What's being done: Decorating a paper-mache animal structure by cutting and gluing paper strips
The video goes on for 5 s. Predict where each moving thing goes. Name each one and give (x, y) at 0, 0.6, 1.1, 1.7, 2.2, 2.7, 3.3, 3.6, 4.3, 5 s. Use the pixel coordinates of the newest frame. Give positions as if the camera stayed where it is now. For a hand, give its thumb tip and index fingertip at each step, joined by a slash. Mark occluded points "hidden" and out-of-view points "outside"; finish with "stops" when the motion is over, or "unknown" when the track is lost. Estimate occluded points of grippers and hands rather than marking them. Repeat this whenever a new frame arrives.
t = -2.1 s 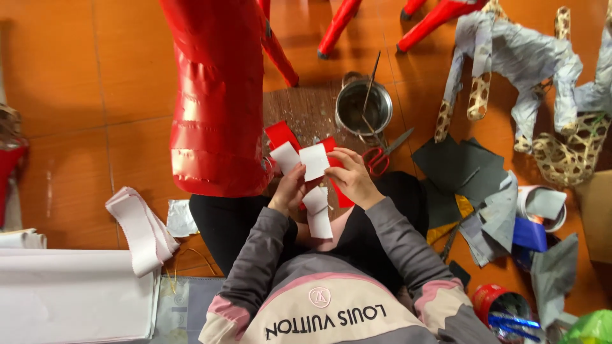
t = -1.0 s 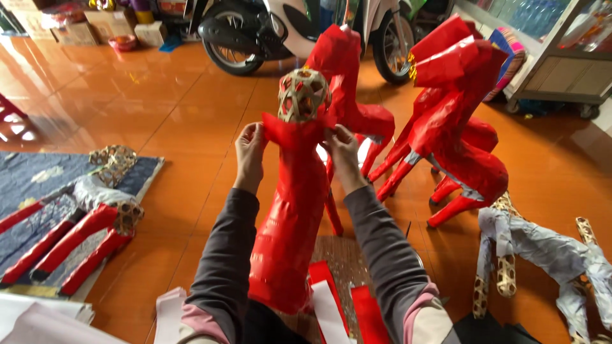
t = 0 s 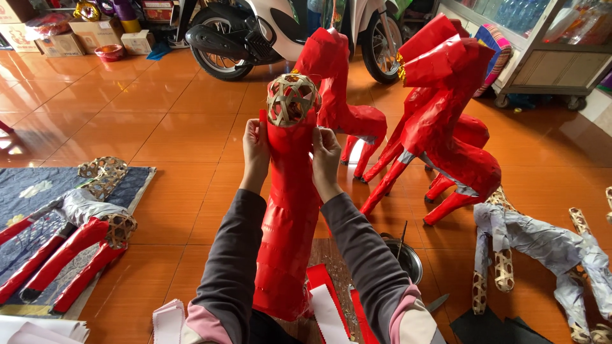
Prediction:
left hand: (261, 121)/(266, 125) (262, 120)/(267, 127) (272, 129)/(266, 123) (264, 115)/(281, 115) (259, 119)/(284, 121) (262, 127)/(278, 125) (252, 125)/(263, 125) (260, 123)/(281, 120) (258, 123)/(289, 128) (299, 303)/(313, 320)
right hand: (317, 130)/(314, 133) (318, 129)/(311, 135) (313, 137)/(314, 131) (306, 151)/(310, 122) (314, 151)/(314, 113) (295, 150)/(304, 134) (316, 156)/(317, 132) (305, 156)/(308, 125) (309, 158)/(311, 117) (342, 333)/(346, 333)

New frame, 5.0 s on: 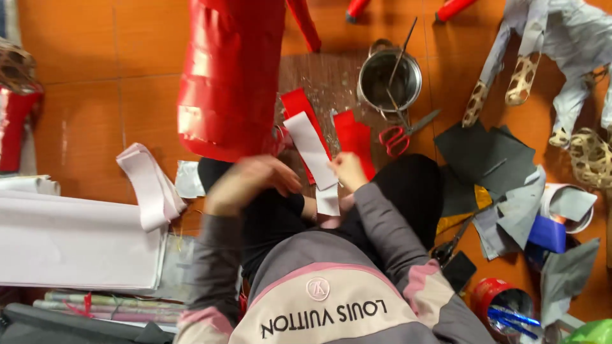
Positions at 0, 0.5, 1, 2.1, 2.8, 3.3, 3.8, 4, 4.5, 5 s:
red paper strip with white back: (311, 150) (306, 143) (316, 143) (306, 137) (313, 138) (313, 145) (316, 145) (316, 144) (314, 145) (329, 137)
thin wooden glue stick: (396, 107) (396, 107) (397, 97) (316, 128) (325, 191) (321, 129) (328, 125) (312, 121) (330, 125) (386, 98)
left hand: (273, 157)/(293, 172) (305, 160)/(302, 165) (307, 157)/(305, 159) (310, 156)/(299, 152) (308, 155)/(311, 160) (309, 163)/(307, 166) (310, 166)/(308, 168) (311, 166)/(308, 167) (309, 165)/(307, 166) (320, 138)/(323, 138)
right hand: (326, 161)/(330, 160) (316, 172)/(316, 168) (399, 118)/(398, 99) (336, 150)/(329, 138) (344, 211)/(336, 202) (334, 153)/(330, 143) (339, 153)/(335, 138) (328, 146)/(322, 134) (343, 149)/(339, 137) (383, 125)/(383, 101)

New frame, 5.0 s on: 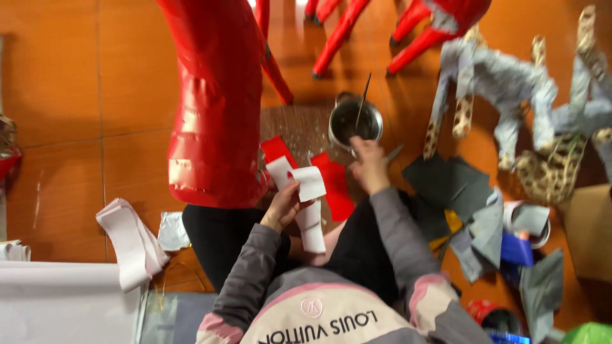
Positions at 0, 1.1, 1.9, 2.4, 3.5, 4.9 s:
red paper strip with white back: (308, 182) outside outside outside outside outside
left hand: (299, 183)/(302, 183) outside outside outside outside outside
right hand: (354, 168)/(351, 148) outside outside outside outside outside

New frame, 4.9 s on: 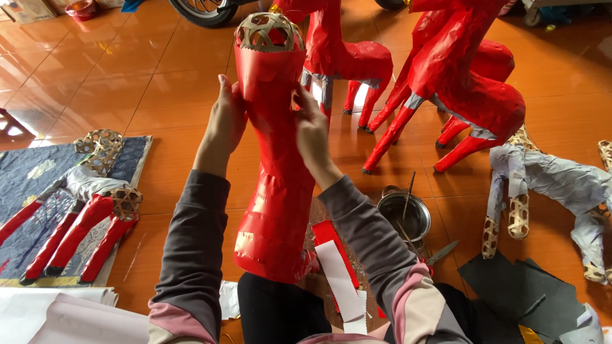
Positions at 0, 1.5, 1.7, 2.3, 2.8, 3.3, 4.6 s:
red paper strip with white back: (339, 279) (337, 274) (337, 272) (331, 267) (331, 264) (329, 267) (333, 272)
thin wooden glue stick: (405, 236) (405, 236) (405, 236) (405, 236) (402, 234) (388, 230) (336, 262)
left hand: (222, 74)/(257, 73) (287, 274)/(308, 288) (322, 299)/(331, 305) (333, 279)/(332, 289) (331, 280)/(324, 277) (323, 278)/(321, 277) (333, 290)/(329, 291)
right hand: (302, 118)/(299, 83) (349, 298)/(353, 293) (352, 302)/(348, 293) (336, 296)/(340, 293) (405, 245)/(400, 234) (385, 254)/(384, 247) (348, 282)/(341, 268)

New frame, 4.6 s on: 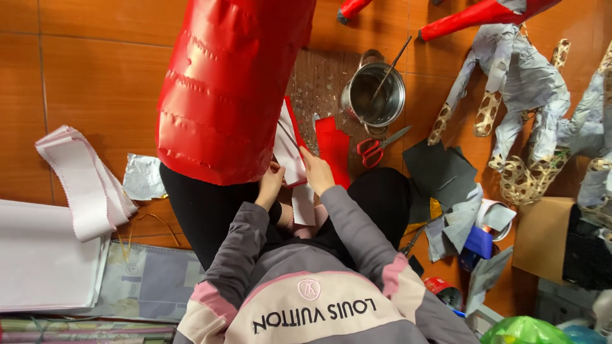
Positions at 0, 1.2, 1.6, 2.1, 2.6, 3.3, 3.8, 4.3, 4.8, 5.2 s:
red paper strip with white back: (288, 148) (286, 137) (287, 137) (286, 139) (285, 141) (318, 148) (367, 194) (447, 161) (394, 242) (386, 212)
thin wooden glue stick: (290, 136) (310, 174) (320, 172) (321, 147) (288, 121) hidden hidden (390, 134) stops
left hand: (284, 166)/(279, 166) (281, 154)/(276, 161) (304, 195)/(297, 172) (305, 199)/(293, 175) (303, 201)/(293, 175) (304, 156)/(305, 151) (327, 201)/(325, 200) (167, 138)/(170, 157) (329, 282)/(338, 246) (367, 213)/(381, 194)
right hand: (307, 162)/(301, 146) (336, 170)/(331, 171) (348, 171)/(342, 171) (346, 155)/(338, 151) (310, 145)/(303, 133) (349, 151)/(351, 136) (425, 195)/(421, 195) outside (454, 180)/(455, 178) (424, 192)/(402, 156)

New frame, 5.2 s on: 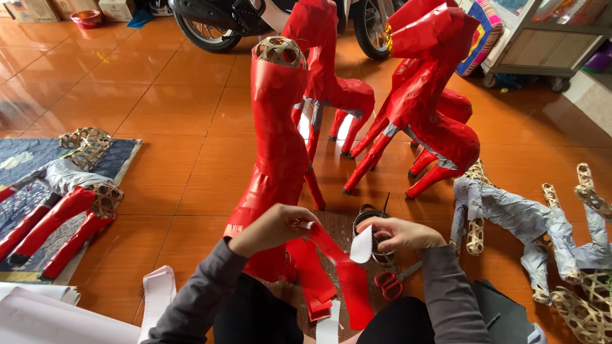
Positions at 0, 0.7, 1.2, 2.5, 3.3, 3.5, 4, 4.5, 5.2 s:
red paper-mache horse with woven bamboo head: (277, 167) (277, 167) (277, 167) (293, 121) (300, 188) (297, 202) (268, 209) (280, 207) (269, 163)
red paper strip with white back: (340, 256) (302, 151) (279, 54) (281, 74) (249, 139) (237, 149) (233, 148) (231, 148) (259, 57)
left hand: (313, 235)/(318, 225) (244, 124)/(255, 135) (218, 23)/(231, 52) (249, 51)/(256, 66) (255, 87)/(259, 83) (248, 92)/(253, 86) (210, 143)/(214, 136) (220, 95)/(226, 84) (215, 188)/(218, 186)
right hand: (372, 251)/(357, 234) (351, 150)/(351, 148) (320, 70)/(310, 81) (308, 81)/(301, 89) (289, 147)/(288, 153) (276, 150)/(280, 156) (297, 153)/(299, 151) (293, 193)/(309, 148) (296, 194)/(302, 187)

